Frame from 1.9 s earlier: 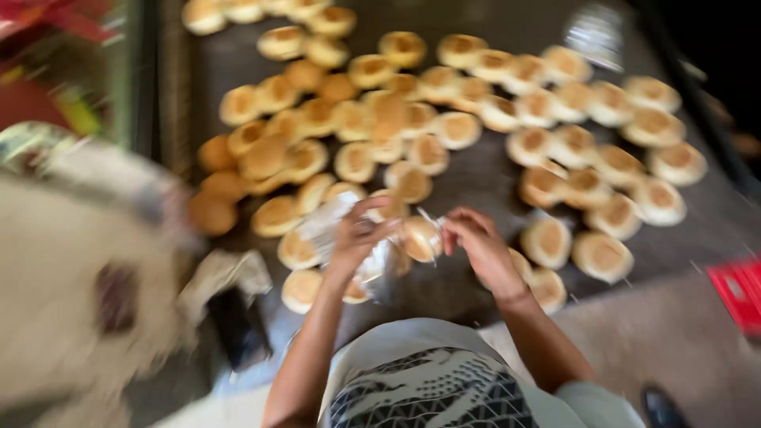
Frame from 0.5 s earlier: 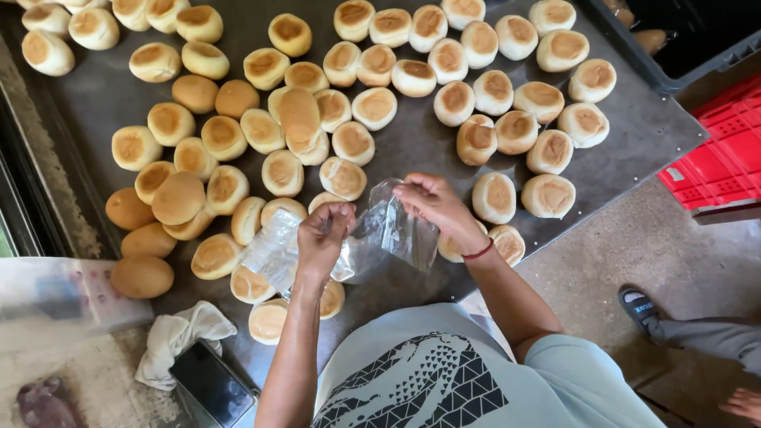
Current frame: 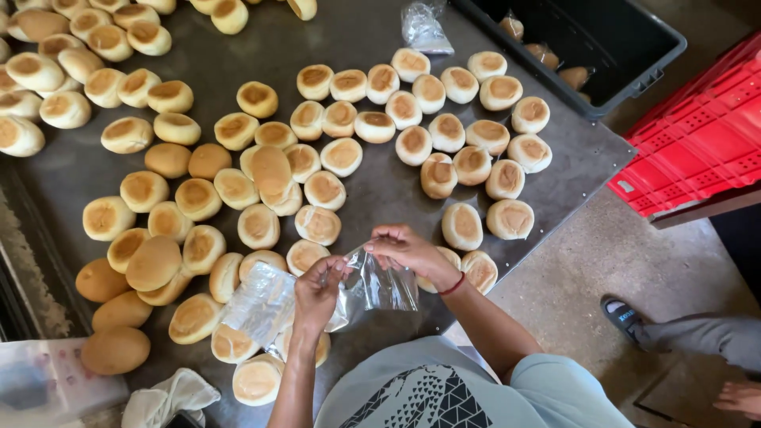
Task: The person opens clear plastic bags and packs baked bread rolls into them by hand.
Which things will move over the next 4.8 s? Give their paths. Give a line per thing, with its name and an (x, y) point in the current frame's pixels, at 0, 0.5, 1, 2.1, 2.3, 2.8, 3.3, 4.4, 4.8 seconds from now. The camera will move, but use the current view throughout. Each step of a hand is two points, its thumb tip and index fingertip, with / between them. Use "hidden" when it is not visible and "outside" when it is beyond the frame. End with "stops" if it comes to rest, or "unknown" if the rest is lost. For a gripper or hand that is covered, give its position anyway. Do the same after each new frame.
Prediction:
clear plastic bag: (383, 281) (379, 282) (376, 283) (368, 295) (370, 297) (370, 288) (370, 283) (337, 278) (363, 277)
left hand: (343, 265)/(347, 262) (342, 274)/(344, 265) (348, 273)/(348, 267) (335, 278)/(333, 277) (342, 276)/(337, 281) (338, 277)/(341, 276) (344, 283)/(345, 283) (326, 274)/(330, 275) (346, 284)/(343, 286)
right hand: (367, 246)/(374, 255) (361, 247)/(369, 255) (367, 246)/(372, 252) (354, 252)/(362, 260) (357, 251)/(361, 259) (366, 242)/(370, 251) (372, 236)/(374, 245) (335, 277)/(337, 262) (371, 254)/(373, 247)

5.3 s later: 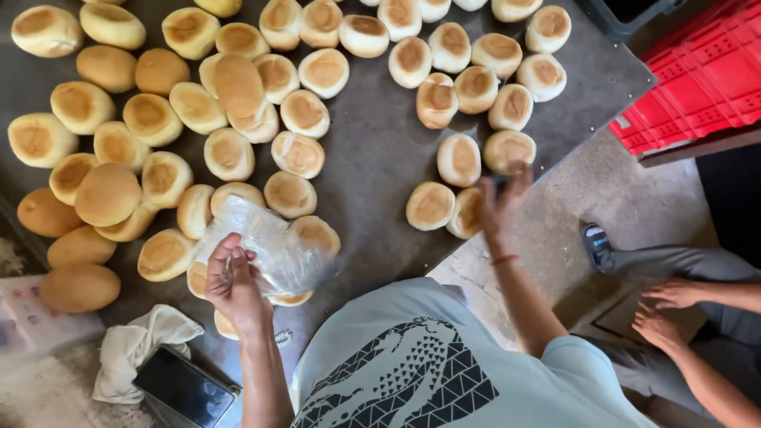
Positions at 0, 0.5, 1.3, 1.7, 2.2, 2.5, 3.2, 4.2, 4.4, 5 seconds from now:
clear plastic bag: (283, 256) (291, 263) (309, 238) (301, 268) (317, 235) (322, 242) (313, 252) (261, 177) (299, 244) (307, 233)
bread roll: (509, 151) (495, 162) (329, 204) (331, 218) (326, 229) (326, 253) (313, 275) (249, 179) (295, 261) (301, 240)
left hand: (239, 249)/(233, 238) (252, 246)/(237, 233) (323, 228)/(297, 184) (303, 244)/(280, 187) (319, 253)/(304, 197) (314, 257)/(302, 206) (297, 254)/(268, 218) (240, 203)/(244, 206) (284, 222)/(297, 214) (297, 219)/(299, 215)
right hand: (488, 181)/(518, 163) (438, 171)/(450, 141) (343, 213)/(336, 153) (333, 236)/(336, 167) (330, 240)/(310, 188) (313, 236)/(302, 217) (341, 237)/(346, 232) (295, 204)/(294, 197) (303, 229)/(297, 227) (309, 219)/(301, 209)

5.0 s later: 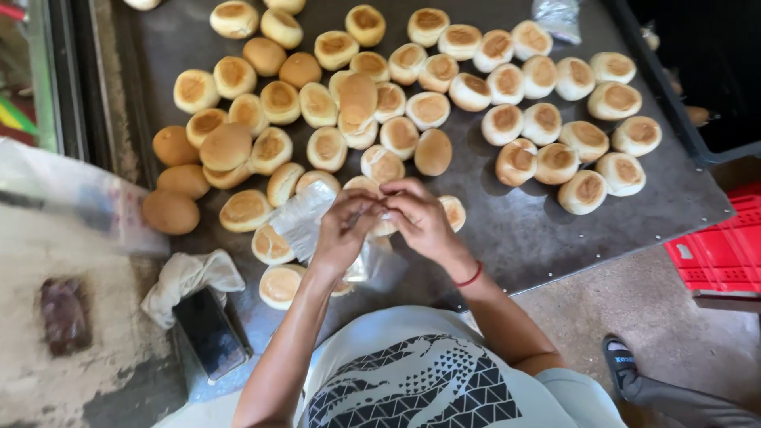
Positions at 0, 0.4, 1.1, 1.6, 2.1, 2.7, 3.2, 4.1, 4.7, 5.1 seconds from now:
bread roll: (419, 196) (419, 196) (419, 196) (419, 196) (413, 199) (406, 202) (428, 180) (381, 194) (379, 222) (383, 237)
clear plastic bag: hidden hidden (421, 231) (387, 230) (386, 255) (335, 225) (364, 237) (347, 246) (375, 230) (377, 254)
left hand: (376, 210)/(378, 207) (379, 205)/(380, 200) (398, 172)/(393, 163) (377, 201)/(375, 202) (375, 214)/(377, 214) (322, 208)/(327, 193) (355, 223)/(351, 205) (360, 214)/(357, 180) (370, 226)/(367, 182) (377, 235)/(385, 174)
right hand: (385, 213)/(383, 202) (412, 219)/(411, 217) (417, 190)/(415, 186) (416, 188)/(423, 189) (386, 208)/(386, 202) (408, 230)/(400, 193) (431, 179)/(428, 167) (381, 217)/(402, 166) (378, 223)/(369, 186) (376, 221)/(369, 203)

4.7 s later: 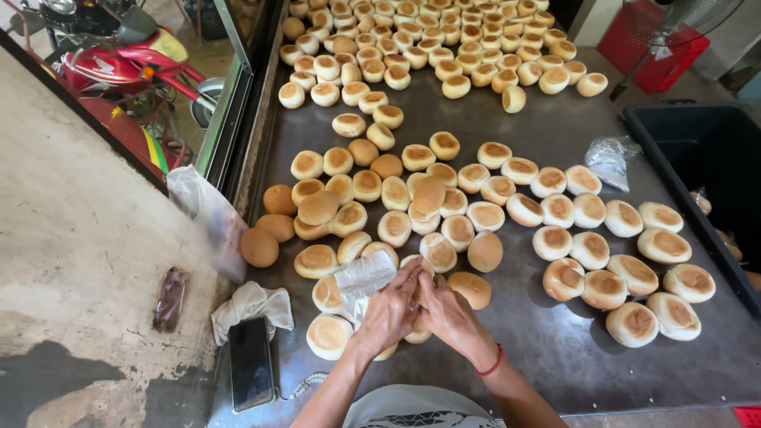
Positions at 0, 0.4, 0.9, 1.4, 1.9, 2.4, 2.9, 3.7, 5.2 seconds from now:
bread roll: (422, 303) (422, 317) (433, 280) (418, 288) (415, 310) (425, 262) (409, 320) (429, 309) hidden
clear plastic bag: (416, 311) (415, 333) (417, 316) (408, 313) (411, 313) (424, 266) (405, 318) (427, 312) hidden
left hand: (413, 306)/(418, 266) (420, 313)/(435, 260) (407, 291)/(412, 283) (394, 291)/(402, 264) (389, 309)/(418, 283) (409, 286)/(412, 282) (401, 290)/(409, 291) (431, 295)/(433, 294) (392, 249)/(399, 248)
right hand: (419, 307)/(417, 272) (417, 306)/(414, 288) (424, 296)/(440, 263) (415, 310)/(420, 273) (424, 312)/(421, 298) (455, 289)/(455, 290) (415, 304)/(413, 302) (435, 301)/(437, 287) (451, 265)/(451, 273)

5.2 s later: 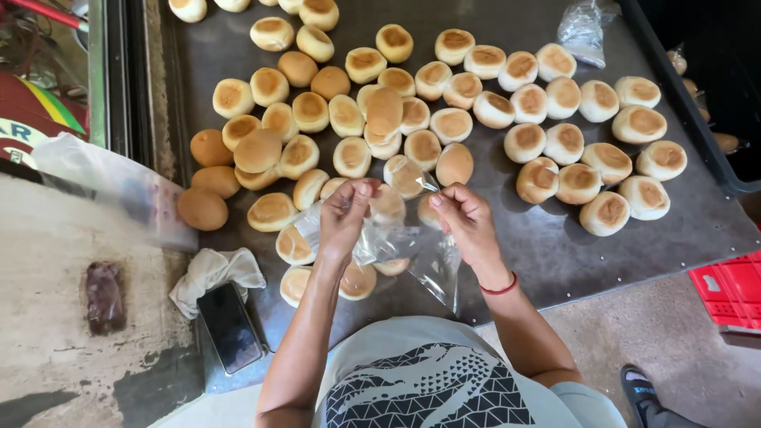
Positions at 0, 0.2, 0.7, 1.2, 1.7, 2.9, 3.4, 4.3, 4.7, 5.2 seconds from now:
bread roll: (433, 210) (433, 210) (433, 210) (433, 210) (433, 210) (456, 204) (443, 229) (418, 251) (403, 267) (427, 280)
clear plastic bag: (422, 244) (425, 256) (425, 270) (422, 272) (398, 280) (410, 253) (399, 253) (412, 261) (402, 258) (424, 275)
left hand: (368, 188)/(377, 186) (391, 210)/(397, 206) (393, 225)/(406, 232) (407, 239)/(408, 241) (406, 241)/(404, 222) (403, 252)/(397, 228) (398, 253)/(403, 217) (408, 268)/(420, 220) (384, 250)/(392, 230) (396, 226)/(399, 219)
right hand: (435, 200)/(435, 208) (431, 214)/(431, 218) (434, 240)/(440, 237) (438, 234)/(440, 233) (407, 253)/(413, 242) (455, 229)/(458, 200) (453, 231)/(444, 211) (419, 248)/(421, 215) (430, 259)/(427, 248) (449, 226)/(447, 223)

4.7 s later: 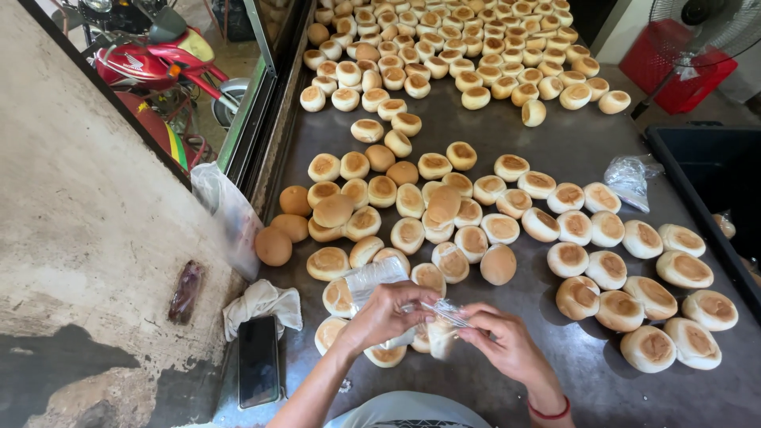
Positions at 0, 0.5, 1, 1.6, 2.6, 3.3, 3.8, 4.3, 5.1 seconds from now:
bread roll: (441, 333) (464, 347) (458, 313) (468, 305) (689, 215) hidden hidden hidden hidden
clear plastic bag: (442, 323) (463, 341) (458, 308) (467, 301) (686, 212) hidden hidden hidden hidden
clear plastic bag: hidden hidden hidden hidden (448, 324) (463, 345) (446, 335) (446, 337) (434, 326)
left hand: (424, 314)/(434, 298) (440, 293)/(443, 288) (447, 290)/(449, 282) (453, 295)/(456, 289) (438, 277)/(441, 276) (449, 303)/(451, 302) (440, 305)/(439, 312) (448, 309)/(449, 309) (449, 282)/(449, 262)
right hand: (463, 334)/(461, 324) (487, 302)/(485, 300) (459, 272)/(454, 269) (461, 299)/(464, 293) (476, 288)/(469, 295) (475, 298)/(482, 313) (462, 297)/(471, 308) (463, 305)/(466, 302) (503, 278)/(504, 262)

